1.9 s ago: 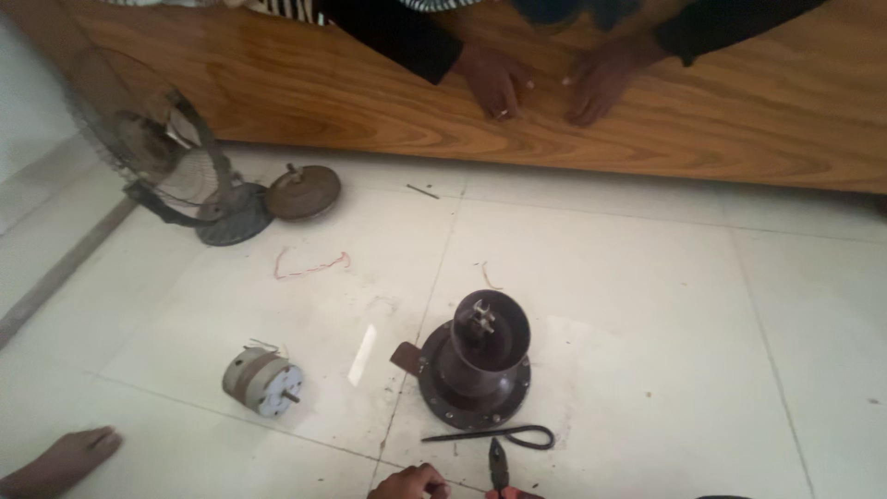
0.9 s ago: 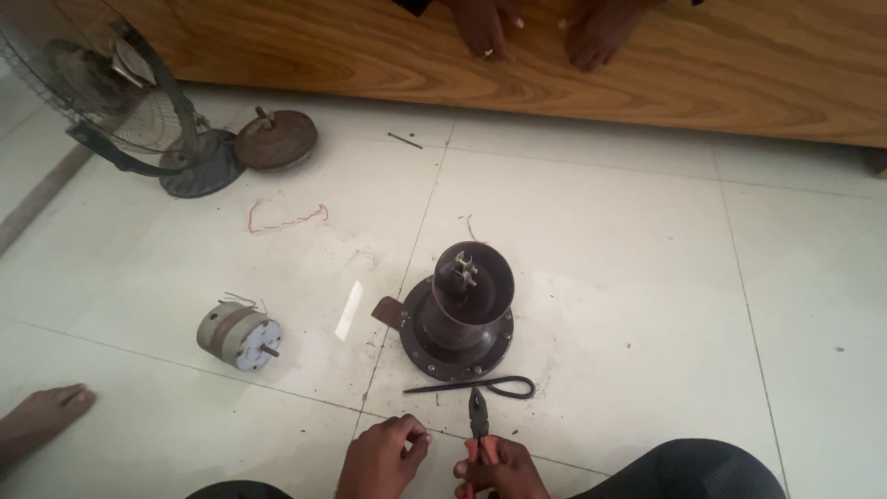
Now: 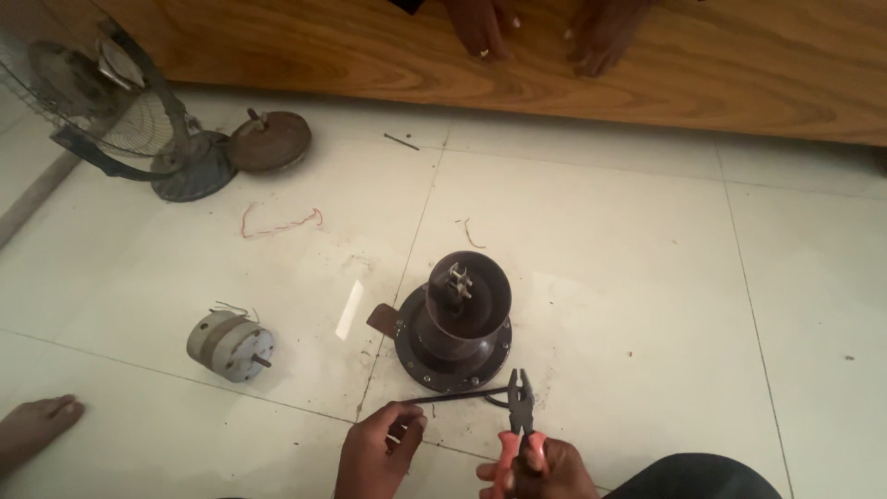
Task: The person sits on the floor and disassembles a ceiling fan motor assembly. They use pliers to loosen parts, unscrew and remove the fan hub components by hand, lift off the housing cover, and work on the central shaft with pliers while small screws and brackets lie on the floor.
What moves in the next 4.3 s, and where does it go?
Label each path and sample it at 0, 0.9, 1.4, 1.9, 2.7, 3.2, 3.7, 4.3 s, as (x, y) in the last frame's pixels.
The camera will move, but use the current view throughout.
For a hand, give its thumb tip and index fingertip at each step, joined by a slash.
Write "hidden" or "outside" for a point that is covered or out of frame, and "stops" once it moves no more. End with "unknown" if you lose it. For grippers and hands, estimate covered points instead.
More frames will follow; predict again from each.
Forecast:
red-handled pliers: (521, 426) (511, 334) (513, 330) (512, 329) (514, 342) (514, 337) (507, 340) (507, 344)
left hand: (421, 423)/(418, 413) (466, 289)/(458, 262) (461, 286)/(470, 265) (471, 289)/(478, 263) (465, 283)/(475, 263) (455, 287)/(472, 264) stops
right hand: (505, 470)/(514, 459) (517, 384)/(520, 372) (527, 378)/(533, 367) (529, 375)/(521, 363) (516, 375)/(530, 371) (529, 390)/(531, 373) (520, 393)/(517, 373) (510, 372)/(520, 364)

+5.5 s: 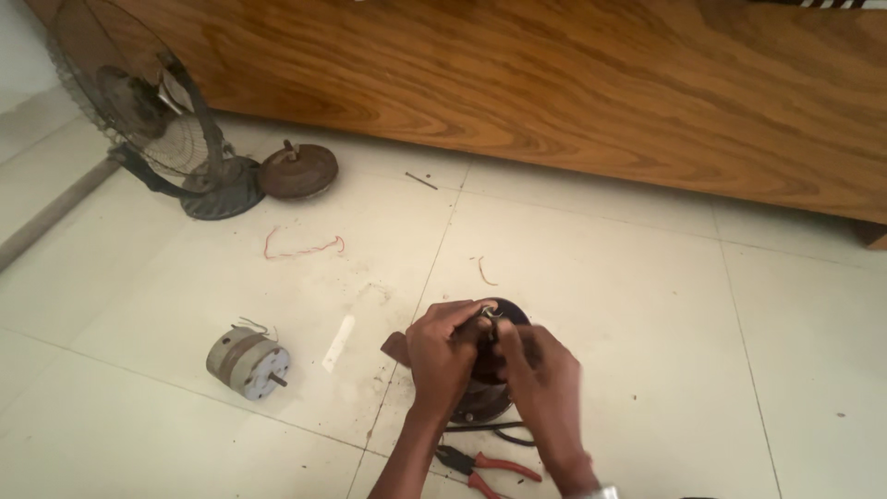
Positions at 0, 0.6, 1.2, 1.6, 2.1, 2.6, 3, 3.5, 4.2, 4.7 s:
short metal bolt: (492, 316) (490, 317) (493, 315) (488, 317) (483, 320) (481, 324) (479, 323) (474, 323) (494, 342) (515, 433)
left hand: (479, 317)/(488, 298) (477, 318)/(485, 300) (476, 321)/(489, 301) (472, 319)/(483, 299) (463, 324)/(476, 302) (462, 324)/(470, 304) (467, 324)/(472, 303) (454, 321)/(465, 302) (461, 304)/(468, 302) (406, 301)/(413, 310)
right hand: (504, 331)/(503, 346) (500, 325)/(499, 328) (501, 324)/(502, 317) (504, 318)/(496, 325) (498, 320)/(490, 324) (486, 338)/(496, 319) (485, 335)/(489, 322) (484, 327)/(480, 328) (496, 348)/(498, 339) (518, 430)/(517, 424)

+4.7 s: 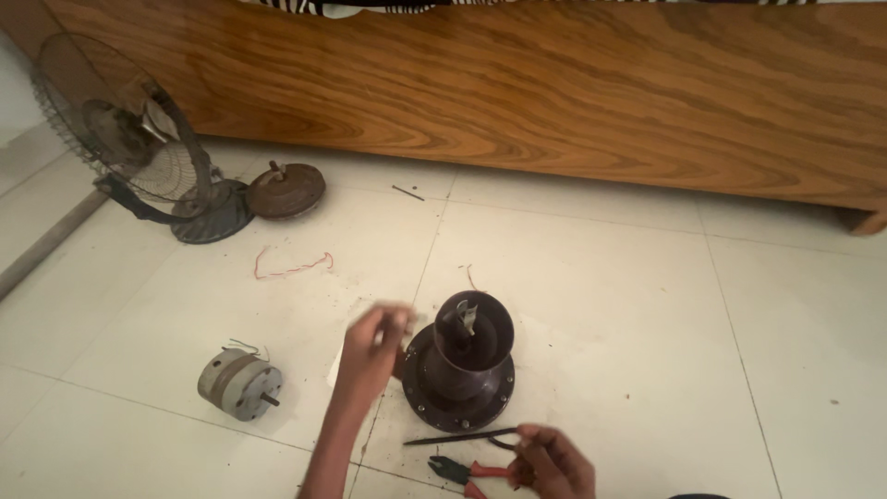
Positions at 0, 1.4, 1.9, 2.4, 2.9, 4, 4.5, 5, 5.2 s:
red-handled pliers: (468, 474) (468, 474) (468, 474) (468, 474) (468, 474) (468, 474) (482, 470) (502, 411) (496, 387)
short metal bolt: (521, 439) (491, 478) (483, 483) (486, 480) (509, 483) hidden (574, 426) (574, 426) hidden
left hand: (403, 313)/(411, 321) (483, 493)/(486, 471) (471, 487)/(477, 475) (477, 476)/(482, 465) (504, 476)/(506, 463) (483, 316)/(483, 301) (483, 312)/(495, 296) (450, 321)/(474, 309) (447, 319)/(470, 305)
right hand: (524, 435)/(523, 430) (503, 472)/(492, 450) (496, 471)/(495, 452) (493, 461)/(492, 460) (514, 450)/(519, 462) (493, 347)/(503, 336) (484, 479)/(500, 477) (507, 447)/(495, 438) (490, 426)/(483, 412)

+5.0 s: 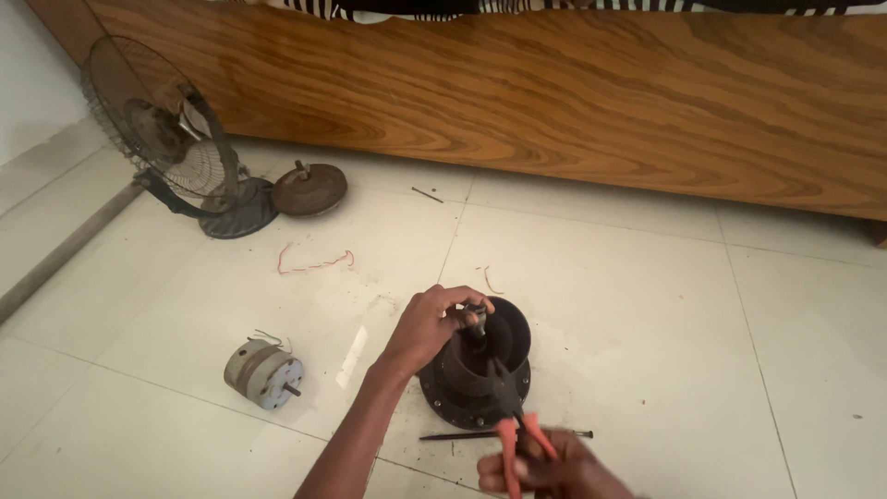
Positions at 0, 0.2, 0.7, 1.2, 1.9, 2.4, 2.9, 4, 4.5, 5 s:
red-handled pliers: (514, 413) (510, 387) (502, 387) (499, 384) (492, 383) (496, 383) (506, 380) (490, 386) (488, 387) (495, 384)
left hand: (463, 323)/(487, 312) (460, 321)/(483, 308) (475, 322)/(487, 315) (450, 332)/(480, 319) (442, 333)/(473, 320) (449, 336)/(479, 323) (463, 330)/(482, 316) (448, 328)/(470, 320) stops
right hand: (516, 453)/(504, 443) (500, 430)/(493, 416) (500, 445)/(522, 428) (505, 422)/(494, 416) (484, 427)/(485, 425) (508, 408)/(484, 410) (498, 407)/(529, 370) (484, 403)/(479, 413) (481, 405)/(481, 415) (484, 401)/(488, 415)

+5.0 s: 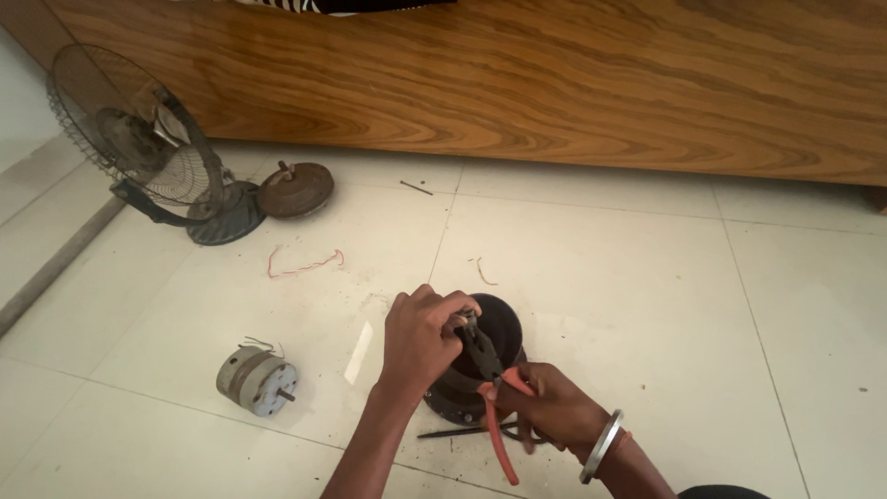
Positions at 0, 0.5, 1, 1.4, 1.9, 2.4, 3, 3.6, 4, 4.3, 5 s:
red-handled pliers: (495, 376) (489, 377) (500, 358) (503, 446) (491, 464) stops
right hand: (488, 390)/(493, 404) (485, 396)/(482, 396) (506, 388)/(519, 377) (502, 464)/(522, 447) (486, 431)/(500, 424) (479, 338)/(486, 338) (482, 338)/(486, 337) (485, 335)/(489, 335) (483, 346)/(482, 339) (488, 327)/(490, 327) (473, 341)/(484, 332)

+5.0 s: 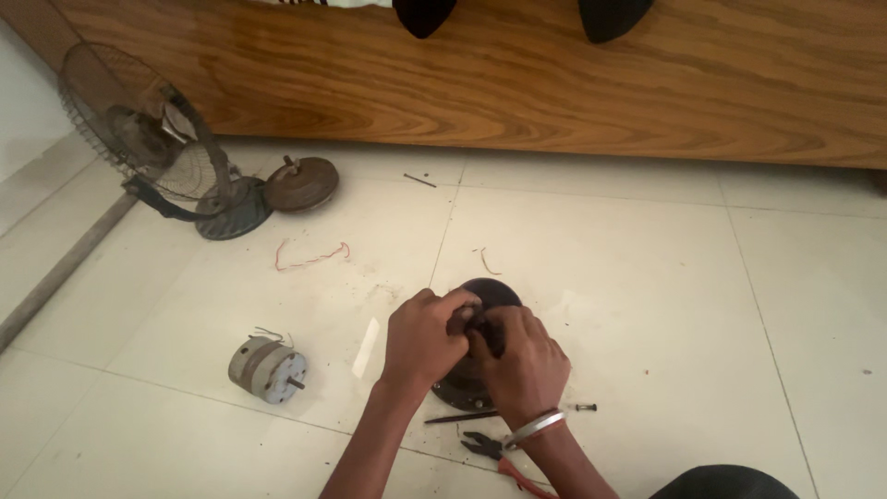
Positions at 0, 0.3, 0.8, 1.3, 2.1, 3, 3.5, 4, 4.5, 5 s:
left hand: (459, 315)/(474, 299) (457, 311)/(470, 301) (458, 312)/(471, 300) (459, 312)/(473, 299) (470, 311)/(473, 301) stops
right hand: (478, 332)/(489, 323) (478, 326)/(482, 324) (481, 325)/(484, 325) (476, 332)/(488, 324) (482, 323)/(486, 328) (482, 329)/(489, 318) (480, 329)/(489, 319) (479, 329)/(488, 317) (494, 333)/(489, 318) (498, 334)/(489, 317)

